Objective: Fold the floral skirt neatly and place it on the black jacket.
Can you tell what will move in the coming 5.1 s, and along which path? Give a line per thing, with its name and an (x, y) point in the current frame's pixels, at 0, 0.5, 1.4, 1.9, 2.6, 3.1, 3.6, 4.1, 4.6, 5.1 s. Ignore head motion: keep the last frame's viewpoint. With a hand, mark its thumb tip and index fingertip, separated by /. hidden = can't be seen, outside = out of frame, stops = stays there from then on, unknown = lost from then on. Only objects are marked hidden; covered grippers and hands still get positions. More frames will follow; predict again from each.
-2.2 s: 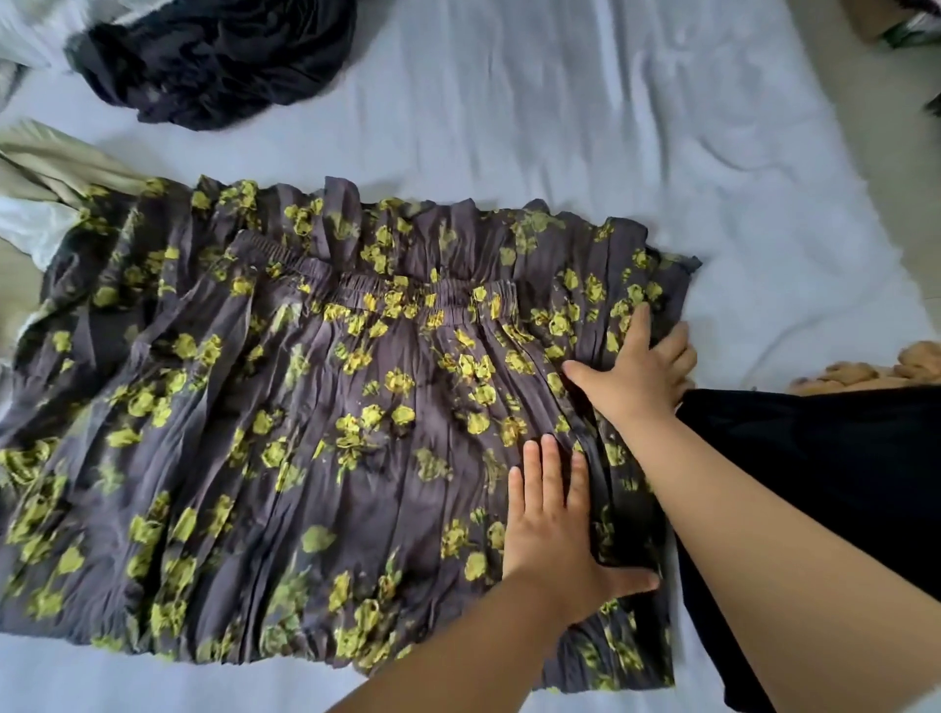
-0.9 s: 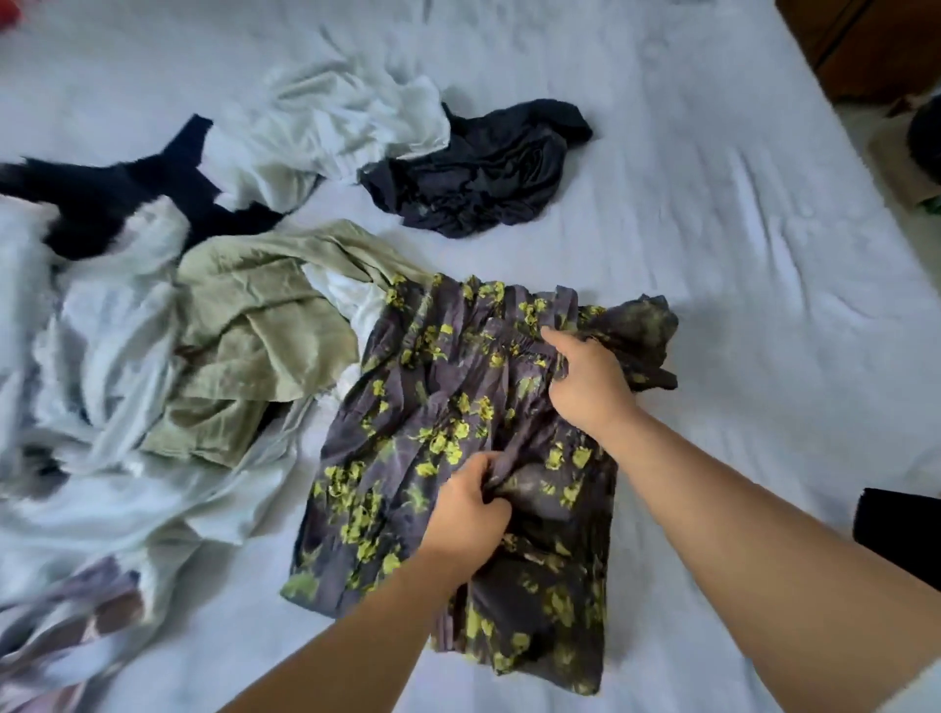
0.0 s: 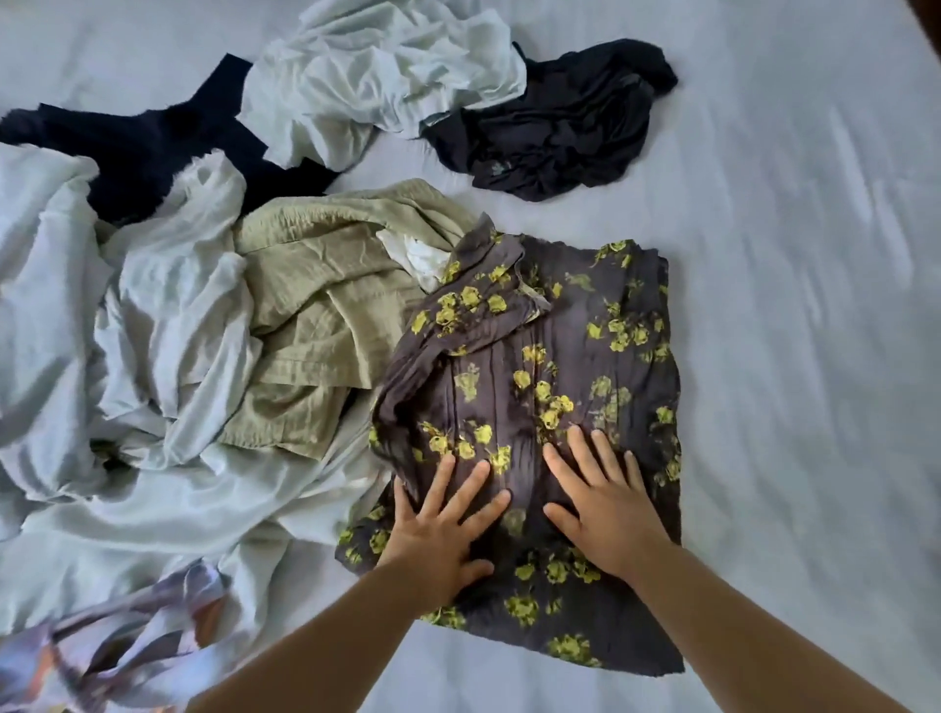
dark skirt with yellow flowers: (529, 448) (561, 478) outside (569, 584) (576, 581) (857, 639) outside outside outside outside
left hand: (500, 562)/(506, 486) (465, 565)/(498, 514) (487, 604)/(484, 574) (566, 570)/(542, 489) (501, 576)/(415, 502) (641, 583)/(661, 487) outside outside outside outside/(925, 500)
right hand: (545, 497)/(547, 437) (627, 625)/(597, 555) (745, 595)/(706, 567) (570, 543)/(587, 481) (607, 570)/(686, 489) (780, 572)/(837, 476) outside outside outside outside

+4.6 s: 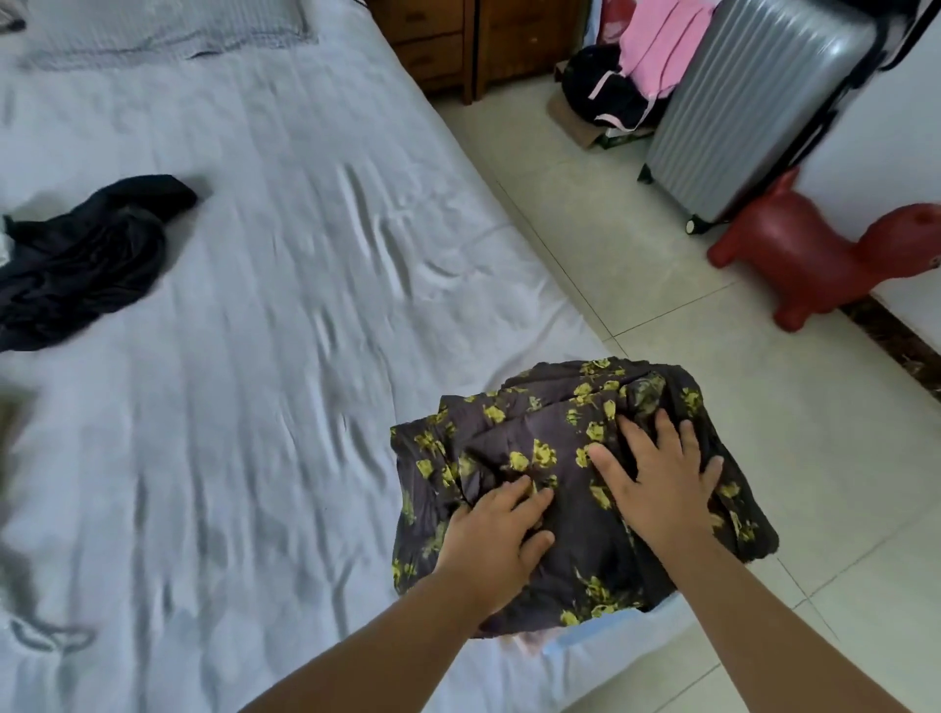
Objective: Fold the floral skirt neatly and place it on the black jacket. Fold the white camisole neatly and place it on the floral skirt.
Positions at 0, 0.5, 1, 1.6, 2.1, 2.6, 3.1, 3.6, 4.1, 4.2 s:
dark skirt with yellow flowers: (570, 492) (524, 493) stops
white camisole: (29, 625) (29, 625) (29, 625) outside outside hidden hidden hidden hidden hidden
left hand: (548, 524)/(548, 477) (150, 536)/(166, 525) outside outside outside outside unknown
right hand: (594, 443)/(620, 412) (184, 504)/(204, 492) outside outside outside outside unknown

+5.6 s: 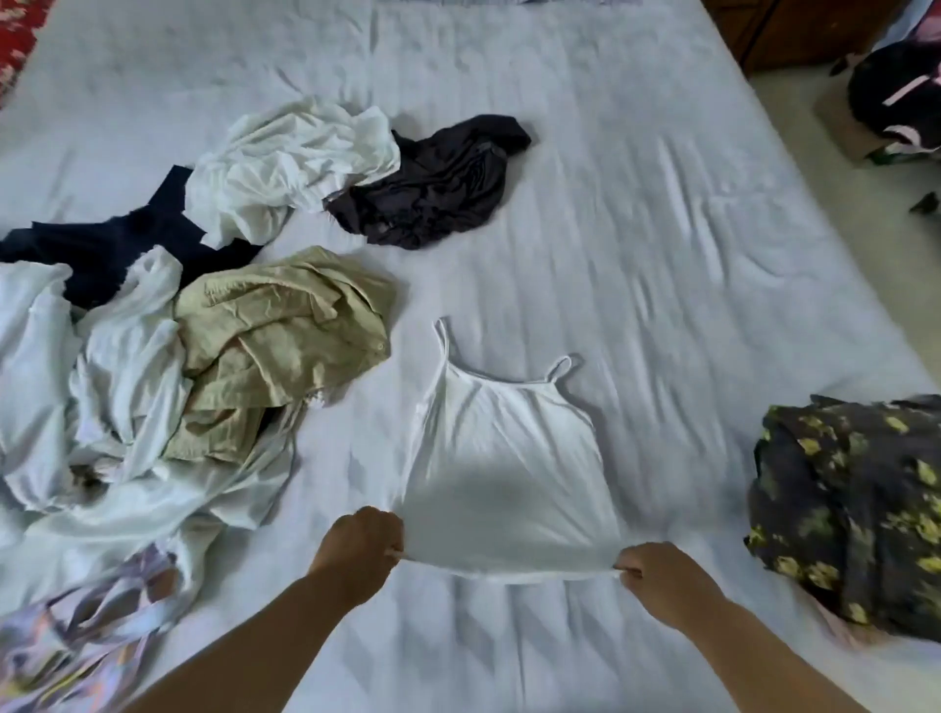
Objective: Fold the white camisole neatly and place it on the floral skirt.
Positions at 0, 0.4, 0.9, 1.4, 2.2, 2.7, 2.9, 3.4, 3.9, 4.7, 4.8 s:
white camisole: (507, 478) (506, 533) (505, 459) (509, 465) (484, 461) (431, 462) (437, 464) (507, 481) (900, 452) outside outside
left hand: (397, 538)/(408, 527) (390, 616)/(398, 603) (395, 409)/(392, 415) (465, 507)/(463, 468) (458, 459)/(446, 413) (389, 459)/(381, 430) (413, 478)/(394, 437) (498, 500)/(488, 426) (926, 462)/(912, 383) (852, 439)/(817, 432) (748, 425)/(725, 417)
right hand: (622, 565)/(612, 573) (629, 631)/(634, 640) (606, 414)/(612, 405) (531, 483)/(541, 463) (512, 454)/(516, 446) (459, 449)/(472, 427) (461, 468)/(485, 419) (552, 489)/(525, 451) outside (891, 437)/(888, 454) (793, 424)/(805, 442)

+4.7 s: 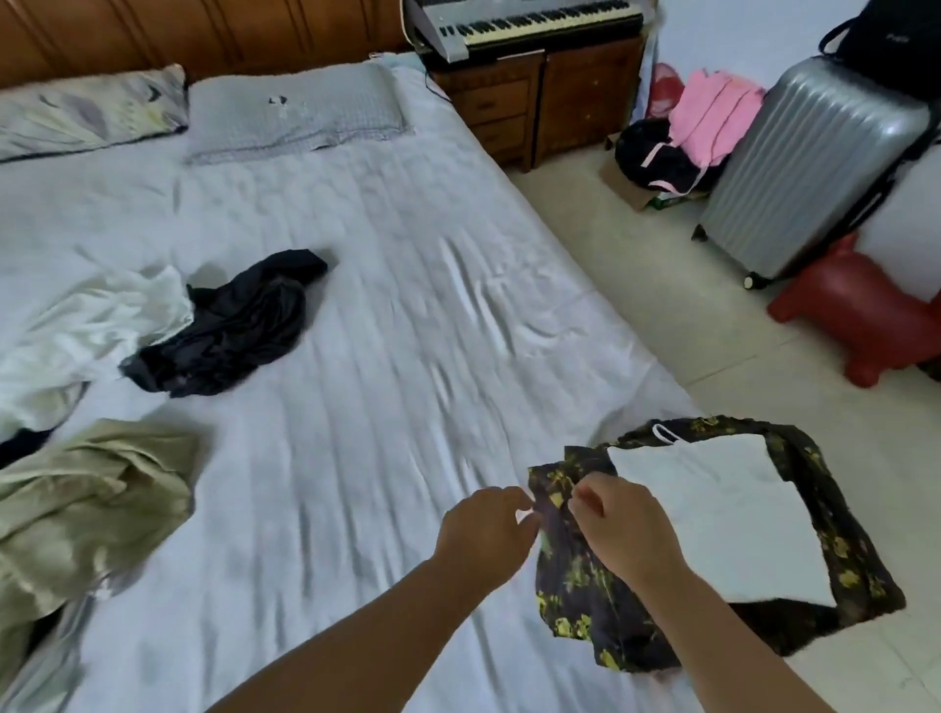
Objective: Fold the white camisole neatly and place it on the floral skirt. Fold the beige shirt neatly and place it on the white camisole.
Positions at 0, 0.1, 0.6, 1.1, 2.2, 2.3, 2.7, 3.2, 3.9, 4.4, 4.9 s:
beige button-up shirt: (85, 515) (85, 515) (85, 515) (68, 523) (48, 592) (39, 623) (14, 683) outside outside outside outside
left hand: (539, 506)/(530, 501) (459, 516)/(456, 508) (81, 611)/(99, 602) (22, 575)/(29, 555) outside outside outside outside unknown
right hand: (575, 492)/(575, 509) (495, 504)/(499, 521) (154, 563)/(153, 577) (80, 560)/(85, 570) (29, 555)/(27, 557) (22, 558)/(12, 560) outside unknown

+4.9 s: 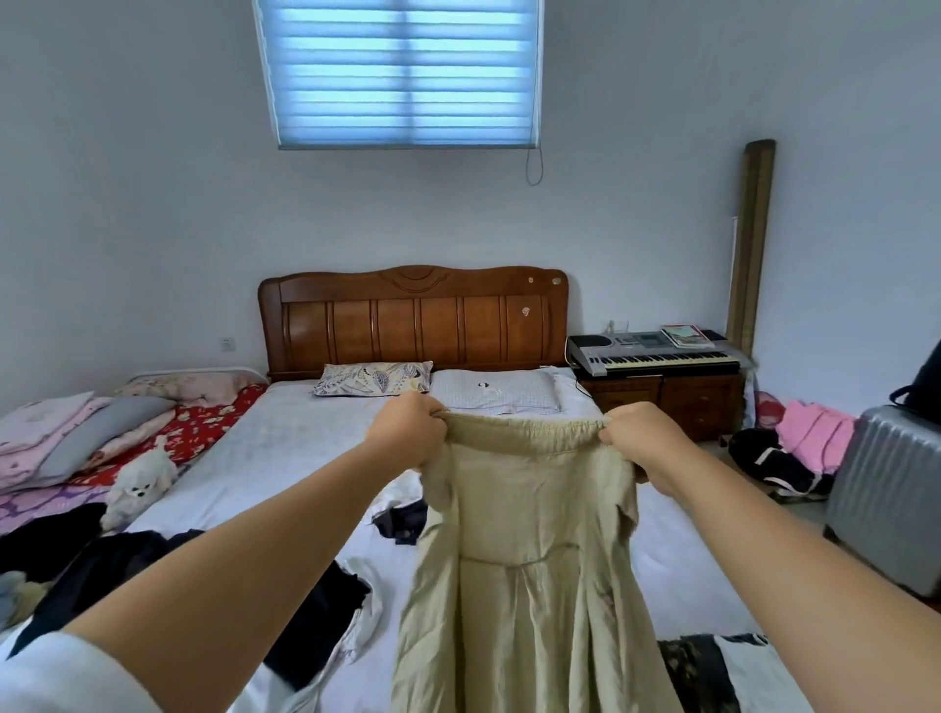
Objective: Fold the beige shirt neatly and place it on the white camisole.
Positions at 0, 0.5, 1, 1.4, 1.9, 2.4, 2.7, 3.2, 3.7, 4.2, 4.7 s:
beige button-up shirt: (526, 566) (506, 583) (484, 587) (469, 585) (468, 559) (451, 563) (460, 583) (467, 577) (469, 628) (471, 647) (478, 686)
left hand: (429, 424)/(447, 431) (448, 452)/(436, 459) (468, 451)/(420, 428) (475, 369)/(390, 338) (435, 367)/(369, 345) (447, 513)/(419, 504) (455, 539)/(430, 533) (465, 505)/(444, 501) (462, 583)/(458, 566) (409, 700)/(397, 663) outside
right hand: (609, 437)/(607, 436) (549, 456)/(569, 464) (547, 413)/(568, 424) (545, 326)/(612, 325) (483, 326)/(537, 317) (469, 494)/(494, 495) (475, 522)/(494, 519) (482, 496)/(498, 496) (472, 578)/(480, 566) (467, 693)/(475, 663) outside

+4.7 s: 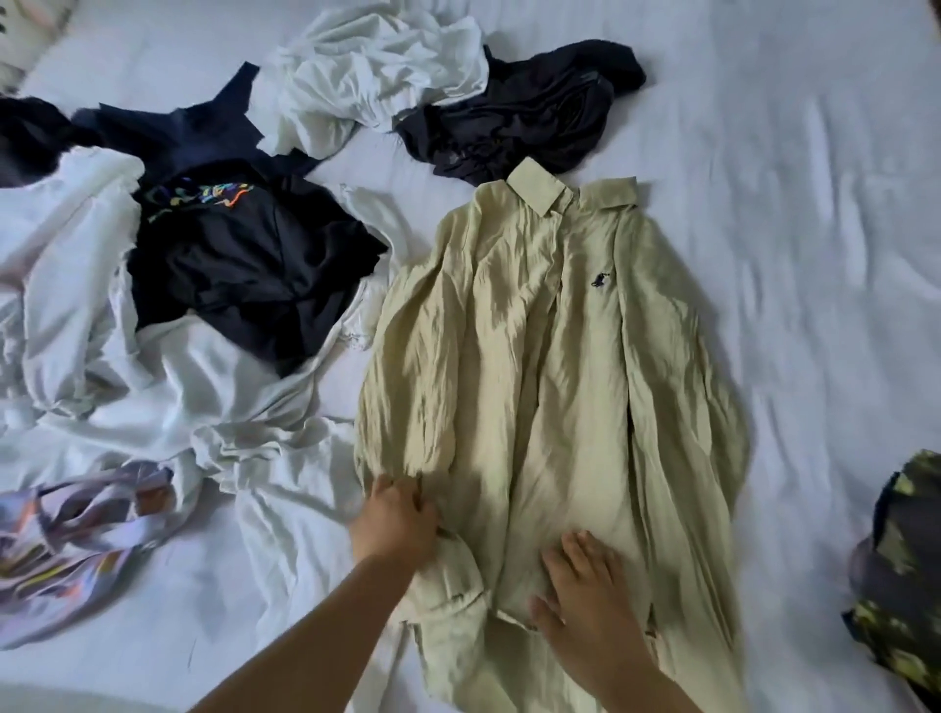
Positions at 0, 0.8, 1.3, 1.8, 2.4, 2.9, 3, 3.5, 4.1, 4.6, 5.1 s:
beige button-up shirt: (551, 434) (558, 375) (565, 398) (554, 414) (549, 441) (526, 458) (521, 460) (528, 452) (535, 415) (510, 401) (518, 377)
left hand: (423, 491)/(417, 492) (445, 337)/(455, 337) (485, 344)/(502, 310) (448, 388)/(415, 353) (410, 493)/(407, 487) (307, 488)/(291, 469) (369, 515)/(363, 464) (485, 462)/(478, 401) (615, 458)/(586, 483) (497, 416)/(496, 429) (477, 386)/(483, 394)
right hand: (526, 583)/(535, 530) (503, 427)/(518, 434) (620, 470)/(654, 484) (533, 506)/(554, 460) (469, 570)/(493, 508) (487, 585)/(518, 517) (493, 595)/(521, 529) (619, 616)/(653, 584) (626, 514)/(652, 537) (614, 373)/(617, 378) (646, 293)/(620, 283)

